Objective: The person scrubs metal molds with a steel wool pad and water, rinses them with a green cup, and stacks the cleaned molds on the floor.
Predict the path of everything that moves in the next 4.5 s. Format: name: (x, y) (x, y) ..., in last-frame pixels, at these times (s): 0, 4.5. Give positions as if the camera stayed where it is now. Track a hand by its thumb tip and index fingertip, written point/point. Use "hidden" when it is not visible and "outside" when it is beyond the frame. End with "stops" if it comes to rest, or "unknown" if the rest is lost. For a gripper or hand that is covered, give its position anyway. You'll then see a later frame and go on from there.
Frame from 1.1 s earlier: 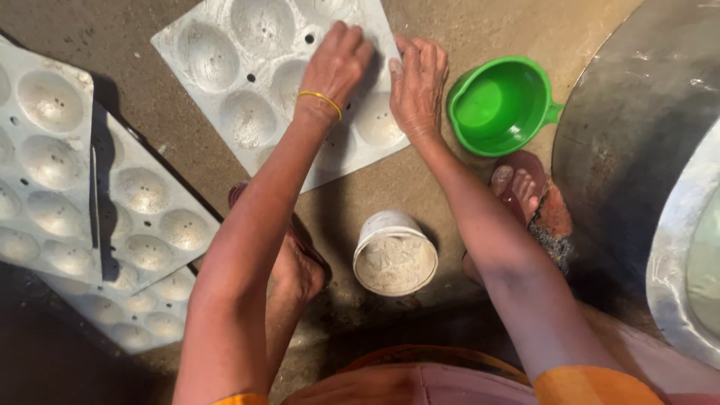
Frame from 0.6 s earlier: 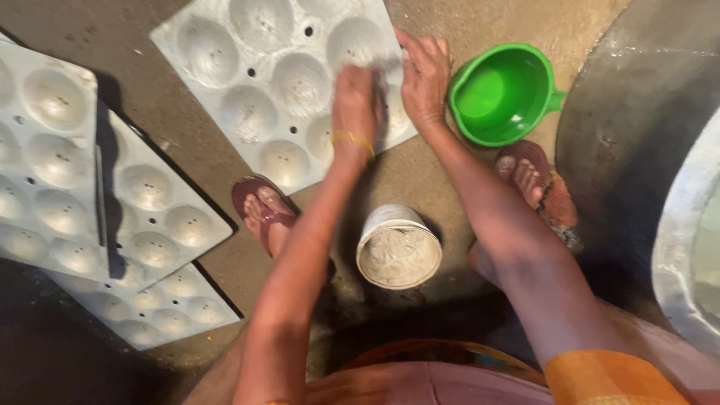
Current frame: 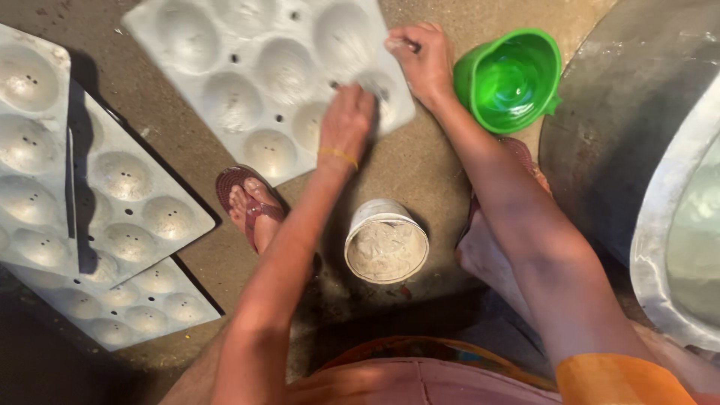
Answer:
square nine-cup metal mold tray: (283, 70) (265, 53)
steel wool pad: (367, 92) (264, 136)
left hand: (369, 110)/(372, 98) (257, 133)/(252, 129)
right hand: (384, 41)/(387, 33) (369, 50)/(377, 15)

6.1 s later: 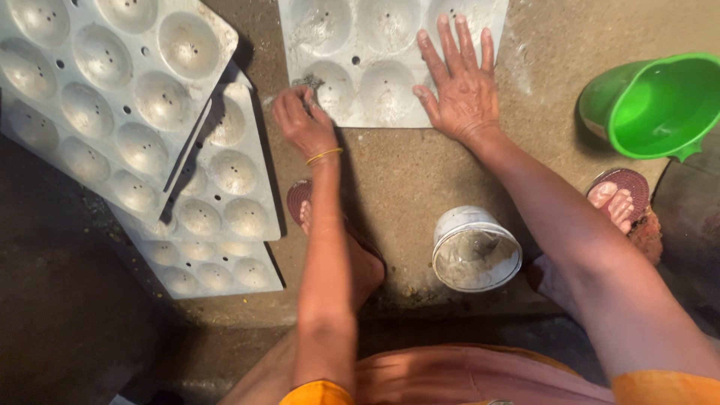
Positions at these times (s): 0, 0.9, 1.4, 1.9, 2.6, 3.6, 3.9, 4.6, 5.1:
square nine-cup metal mold tray: (390, 23) (388, 26) (387, 24) (390, 23) (387, 34) (387, 29) (386, 21) (372, 21) (393, 26)
steel wool pad: (306, 87) (341, 93) (340, 88) (346, 76) (330, 89) (315, 101) (415, 105) (364, 108) (448, 98)
left hand: (310, 91)/(304, 88) (342, 96)/(338, 94) (342, 86)/(341, 85) (345, 78)/(342, 77) (329, 99)/(324, 99) (328, 112)/(329, 105) (412, 118)/(409, 111) (374, 114)/(369, 112) (436, 104)/(431, 99)
right hand: (414, 88)/(422, 32) (409, 88)/(419, 30) (410, 87)/(419, 30) (411, 86)/(422, 28) (409, 84)/(419, 28) (410, 85)/(420, 28) (433, 75)/(426, 25) (460, 38)/(448, 32) unknown

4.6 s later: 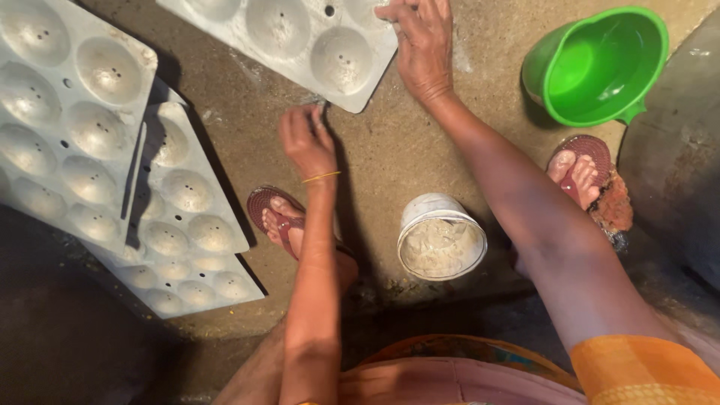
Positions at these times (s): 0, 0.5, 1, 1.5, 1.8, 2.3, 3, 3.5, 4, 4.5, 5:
square nine-cup metal mold tray: (304, 16) (324, 17) (343, 18) (366, 20) (368, 23) (366, 20) (376, 5) (370, 6) (370, 4) (375, 4) (377, 4)
steel wool pad: (314, 106) (395, 86) (323, 64) (376, 138) (326, 47) (312, 43) outside outside (338, 91) (388, 71) hidden
green plastic cup: (595, 69) (595, 69) (595, 69) (595, 69) (595, 69) (595, 69) (595, 69) (595, 69) (595, 69) (595, 69) (469, 147)
left hand: (325, 111)/(320, 110) (384, 93)/(378, 88) (320, 71)/(314, 72) (360, 136)/(357, 129) (325, 69)/(314, 40) (309, 50)/(308, 33) outside outside (343, 110)/(343, 81) (403, 105)/(408, 68) (412, 89)/(436, 50)

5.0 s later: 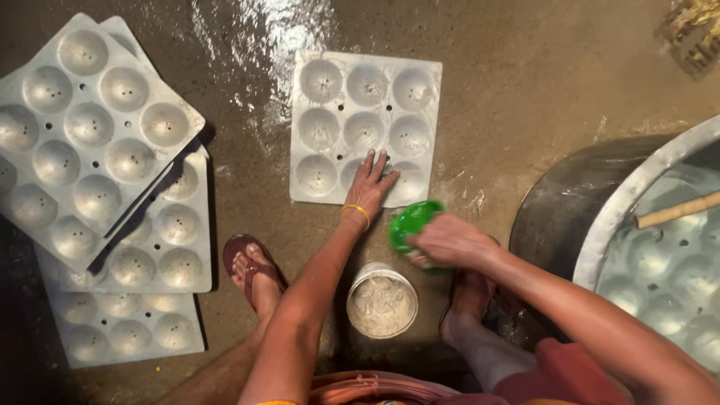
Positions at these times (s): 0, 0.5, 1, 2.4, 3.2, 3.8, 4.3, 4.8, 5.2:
square nine-cup metal mold tray: (364, 133) (364, 133) (364, 131) (364, 131) (363, 131) (358, 165) (361, 162) (349, 175) (350, 178)
steel wool pad: hidden hidden hidden (359, 227) (365, 240) (303, 208) (319, 203) (294, 138) (290, 139)
green plastic cup: (414, 226) (643, 284) (698, 271) (514, 180) (506, 196) stops
left hand: (379, 191)/(397, 169) (353, 191)/(366, 167) (383, 220)/(384, 189) (265, 195)/(260, 180) (287, 173)/(286, 168) (289, 210)/(283, 199) (300, 217)/(292, 207) (299, 232)/(287, 228) (297, 233)/(289, 233)
right hand: (419, 251)/(424, 245) (572, 250)/(575, 228) (616, 275)/(625, 266) (488, 201)/(496, 181) (368, 253)/(361, 238) (316, 222)/(294, 209) (316, 217)/(314, 206) (281, 176)/(275, 158) (274, 161)/(274, 150)

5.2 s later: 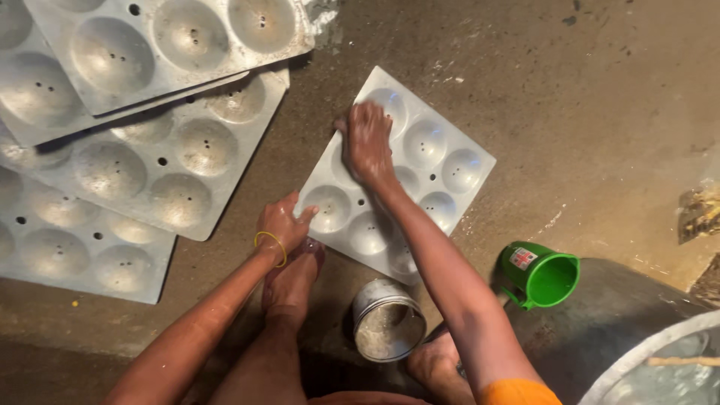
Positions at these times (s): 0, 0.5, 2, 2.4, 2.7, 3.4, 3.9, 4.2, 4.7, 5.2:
square nine-cup metal mold tray: (397, 180) (393, 186) (396, 186) (394, 184) (390, 188) (394, 186) (392, 186) (390, 186) (385, 185) (380, 185)
steel wool pad: (366, 109) (443, 106) (386, 94) (354, 107) (372, 74) (391, 88) (479, 178) (448, 176) (469, 157) (493, 161)
left hand: (317, 209)/(303, 203) (313, 205)/(303, 198) (317, 204)/(303, 205) (315, 203)/(301, 202) (312, 204)/(299, 202) (312, 203)/(301, 200) (308, 202)/(295, 201) (306, 201)/(293, 200) (303, 200)/(289, 203) (297, 202)/(281, 210)
right hand: (340, 124)/(347, 113) (431, 94)/(435, 90) (381, 95)/(387, 94) (347, 110)/(351, 95) (359, 70)/(362, 69) (391, 84)/(395, 76) (468, 167)/(475, 168) (443, 170)/(452, 160) (452, 167)/(461, 158) (481, 172)/(489, 167)

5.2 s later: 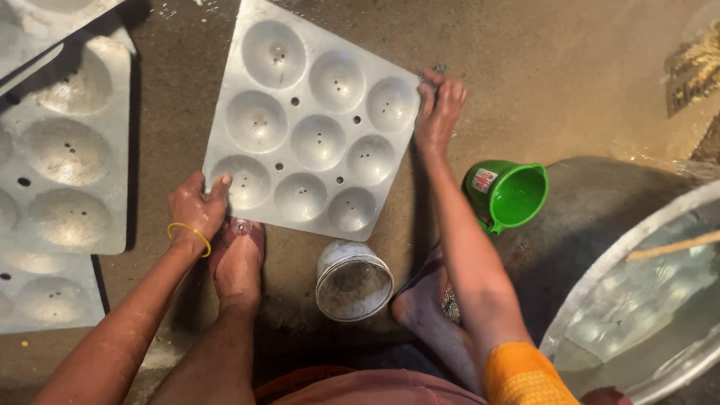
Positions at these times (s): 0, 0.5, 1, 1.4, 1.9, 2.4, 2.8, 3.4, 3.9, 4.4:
square nine-cup metal mold tray: (317, 136) (316, 133) (317, 119) (315, 109) (320, 107) (318, 106) (327, 107) (322, 104) (327, 104) (328, 103)
steel wool pad: (436, 75) (436, 60) (382, 176) (362, 125) (329, 91) (313, 123) (244, 80) (282, 95) (227, 106) (223, 93)
left hand: (228, 179)/(216, 191) (222, 172)/(216, 180) (226, 165)/(220, 164) (232, 166)/(224, 176) (237, 165)/(228, 163) (237, 162)/(230, 160) (248, 161)/(240, 162) (251, 161)/(245, 168) (256, 168)/(245, 167) (255, 166)/(244, 168)
right hand: (424, 92)/(431, 84) (417, 70)/(422, 69) (376, 188)/(375, 182) (358, 119)/(360, 110) (316, 117)/(325, 95) (319, 134)/(316, 122) (269, 121)/(250, 93) (277, 109)/(270, 99) (237, 123)/(228, 117) (229, 127)/(224, 122)

